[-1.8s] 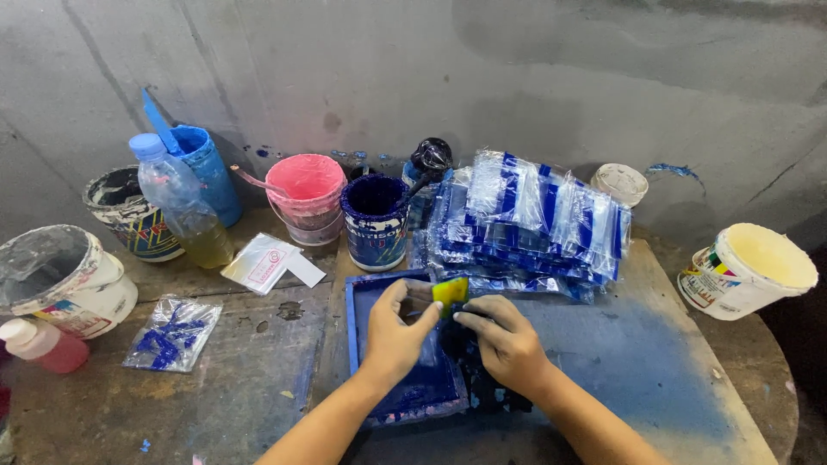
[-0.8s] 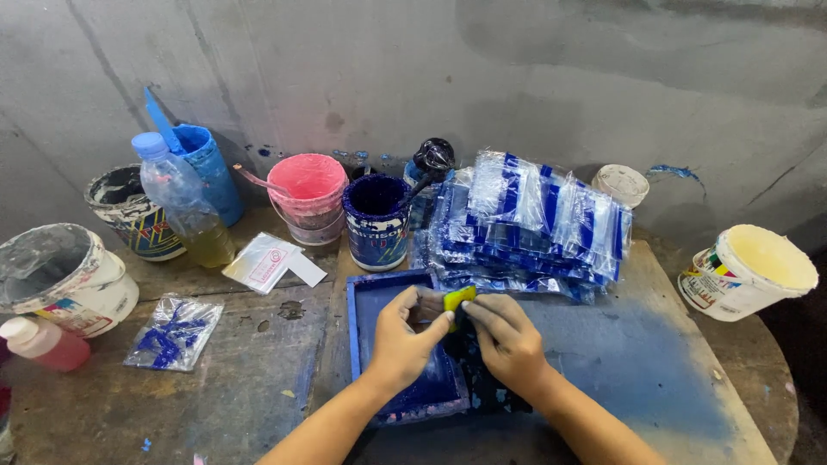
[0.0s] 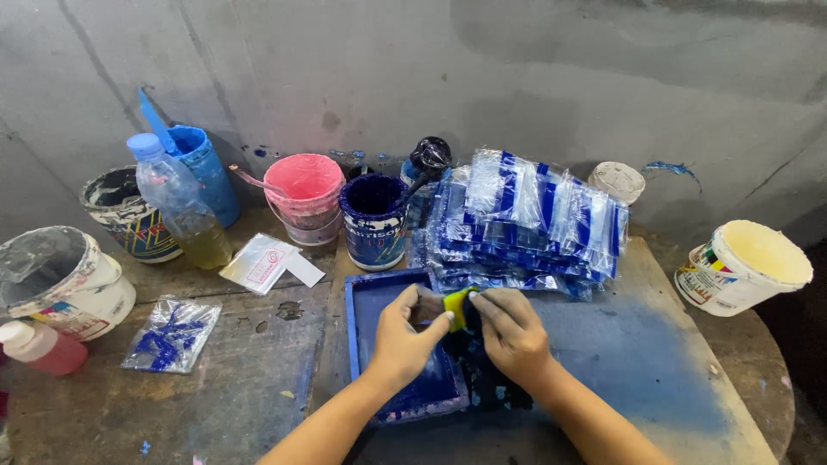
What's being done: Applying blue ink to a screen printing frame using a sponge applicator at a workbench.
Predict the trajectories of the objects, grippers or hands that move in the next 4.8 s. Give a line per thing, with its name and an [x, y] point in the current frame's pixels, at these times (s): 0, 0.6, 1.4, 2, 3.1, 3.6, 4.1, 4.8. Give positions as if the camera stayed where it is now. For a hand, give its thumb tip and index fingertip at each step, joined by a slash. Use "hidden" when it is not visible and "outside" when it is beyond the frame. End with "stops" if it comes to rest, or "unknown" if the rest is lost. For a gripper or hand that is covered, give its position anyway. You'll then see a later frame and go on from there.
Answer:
yellow squeegee applicator: [455, 309] [452, 300] [448, 294] [453, 307] [444, 295] [455, 304] [453, 306] [432, 288]
small dark wiping cloth: [469, 323] [455, 339] [455, 335] [468, 327] [457, 332] [463, 331] [463, 331] [448, 333]
left hand: [449, 315]/[445, 307] [441, 308]/[437, 299] [439, 303]/[433, 293] [445, 311]/[443, 298] [430, 298]/[428, 281] [448, 313]/[445, 299] [444, 310]/[442, 296] [424, 290]/[418, 281]
right hand: [481, 311]/[476, 297] [458, 338]/[448, 328] [471, 323]/[460, 312] [487, 307]/[475, 293] [481, 319]/[466, 310] [480, 318]/[468, 305] [483, 316]/[470, 303] [475, 335]/[451, 324]

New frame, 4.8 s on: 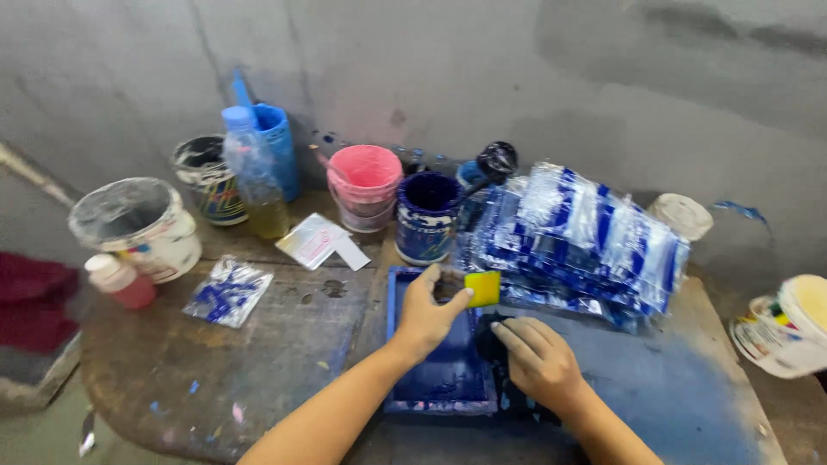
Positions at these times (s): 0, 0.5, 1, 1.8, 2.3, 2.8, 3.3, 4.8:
yellow squeegee applicator: [481, 288] [334, 299] [242, 297] [284, 273] stops
large dark ink-stained rag: [513, 394] [513, 394] [513, 394] [513, 394] [513, 394] [513, 394] [513, 394] [537, 363]
small dark wiping cloth: [488, 336] [505, 309] hidden hidden hidden hidden hidden [613, 320]
left hand: [470, 289]/[464, 280] [322, 311]/[318, 300] [237, 313]/[224, 309] [230, 283]/[213, 278] [234, 286]/[223, 279] [237, 289]/[228, 286] [238, 290]/[230, 289] [430, 279]/[430, 265]
right hand: [515, 342]/[493, 328] [539, 298]/[527, 284] [324, 296]/[314, 289] [309, 265]/[309, 269] [307, 271]/[311, 271] [303, 271]/[309, 267] [324, 252]/[327, 260] [537, 352]/[540, 343]

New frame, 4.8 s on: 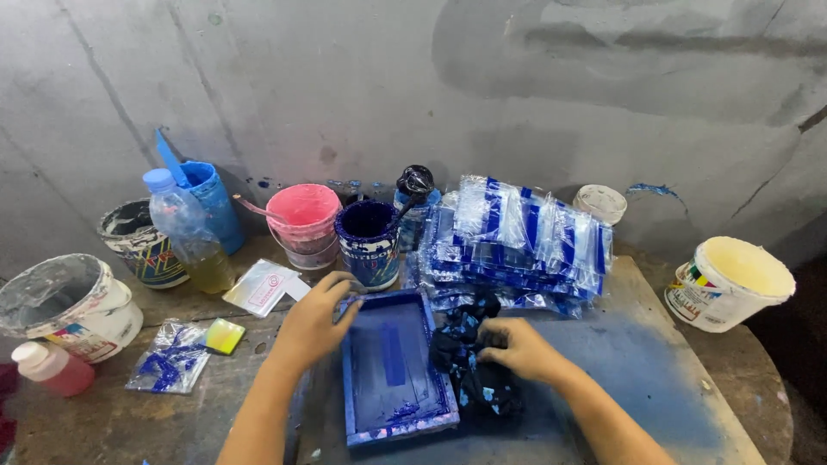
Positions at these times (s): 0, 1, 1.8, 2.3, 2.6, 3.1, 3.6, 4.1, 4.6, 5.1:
blue screen printing frame: [395, 364] [395, 364] [395, 364] [395, 364] [395, 364] [395, 364] [427, 388] [430, 387] [433, 384] [441, 362]
large dark ink-stained rag: [478, 367] [480, 360] [487, 380] [473, 371] [465, 356] [490, 340] [536, 339] [552, 340] [560, 325] [560, 325]
small dark wiping cloth: [478, 310] [478, 310] [478, 310] [478, 310] [478, 310] [478, 310] [478, 310] [478, 310] [496, 324] [505, 326]
left hand: [359, 306]/[359, 293] [341, 308]/[339, 293] [372, 330]/[372, 314] [415, 394]/[422, 369] [307, 340]/[324, 305] [350, 380]/[341, 294] [360, 388]/[347, 305] [377, 415]/[385, 306] [390, 419]/[398, 307] [417, 404]/[417, 310]
right hand: [479, 356]/[480, 347] [525, 368]/[499, 361] [486, 356]/[475, 355] [480, 383]/[479, 375] [465, 375]/[468, 362] [488, 358]/[484, 327] [535, 314]/[528, 272] [530, 318]/[518, 308] [507, 340]/[494, 333] [520, 340]/[513, 347]

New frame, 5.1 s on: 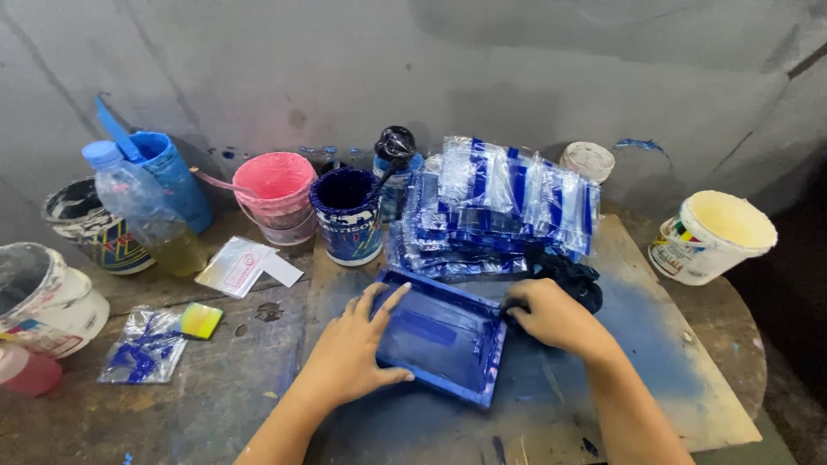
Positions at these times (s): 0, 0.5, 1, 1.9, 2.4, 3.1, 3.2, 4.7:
small dark wiping cloth: [512, 310] [505, 314] [495, 351] [529, 353] [522, 350] [506, 350] [506, 354] [520, 319]
right hand: [513, 309]/[506, 316] [512, 324]/[506, 332] [514, 357]/[502, 358] [540, 339]/[531, 331] [519, 343]/[513, 336] [514, 357]/[499, 345] [513, 361]/[499, 350] [520, 314]/[513, 309]

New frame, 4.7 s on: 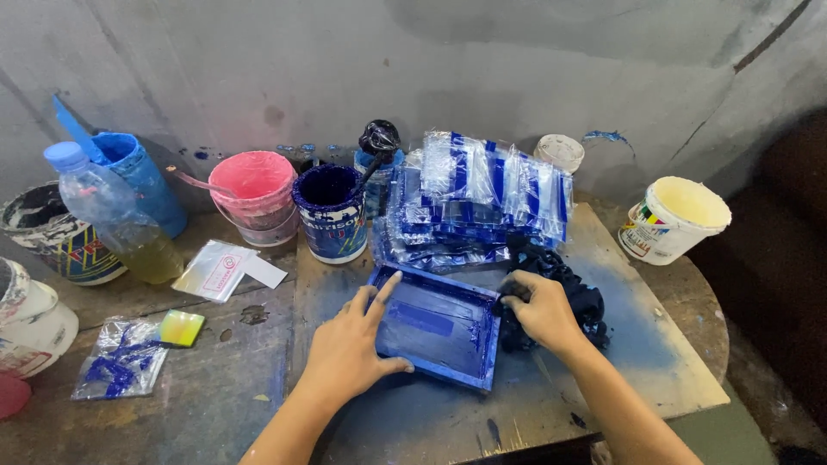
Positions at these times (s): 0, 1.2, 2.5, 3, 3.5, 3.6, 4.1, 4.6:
small dark wiping cloth: [510, 300] [510, 311] [513, 381] [516, 304] [509, 348] [508, 356] [506, 390] [536, 368]
left hand: [413, 369]/[396, 272] [413, 367]/[390, 268] [411, 367]/[376, 265] [408, 366]/[368, 265] [410, 366]/[365, 261] [411, 366]/[367, 263] [409, 371]/[368, 269] [403, 370]/[362, 264]
right hand: [505, 299]/[498, 295] [504, 317]/[494, 309] [501, 389]/[491, 389] [505, 304]/[497, 302] [503, 346]/[491, 339] [500, 353]/[490, 346] [497, 387]/[485, 378] [528, 361]/[515, 352]

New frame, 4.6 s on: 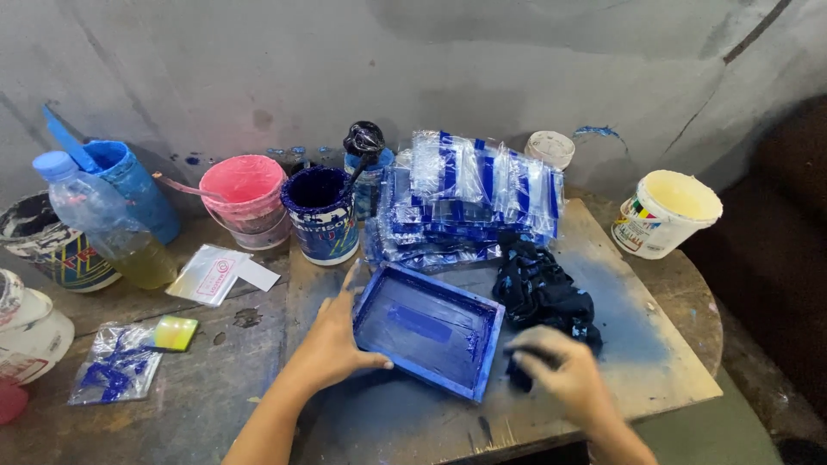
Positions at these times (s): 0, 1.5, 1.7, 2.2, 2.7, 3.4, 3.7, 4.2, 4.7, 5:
blue screen printing frame: [425, 329] [457, 363] [457, 363] [460, 369] [464, 370] [463, 366] [461, 365] [449, 360] [431, 351] [431, 353]
large dark ink-stained rag: [544, 294] [544, 294] [544, 294] [544, 294] [544, 294] [544, 294] [544, 294] [544, 294] [527, 303] [535, 304]
small dark wiping cloth: [527, 364] [453, 238] [430, 274] [412, 295] [423, 294] [461, 288] [474, 305] [558, 277] hidden hidden
left hand: [394, 368]/[352, 264] [379, 325]/[369, 282] [388, 327]/[367, 287] [388, 326]/[378, 312] [387, 326]/[380, 320] [390, 330]/[382, 319] [390, 329]/[380, 316] [381, 329]/[372, 318] [348, 357]/[347, 315] [349, 367]/[354, 322]
right hand: [519, 357]/[506, 349] [463, 241]/[443, 235] [433, 282]/[420, 282] [418, 295]/[407, 303] [440, 292]/[425, 301] [452, 287]/[446, 290] [473, 298]/[462, 307] [545, 282]/[542, 278] [540, 336]/[537, 267] [592, 341]/[564, 280]

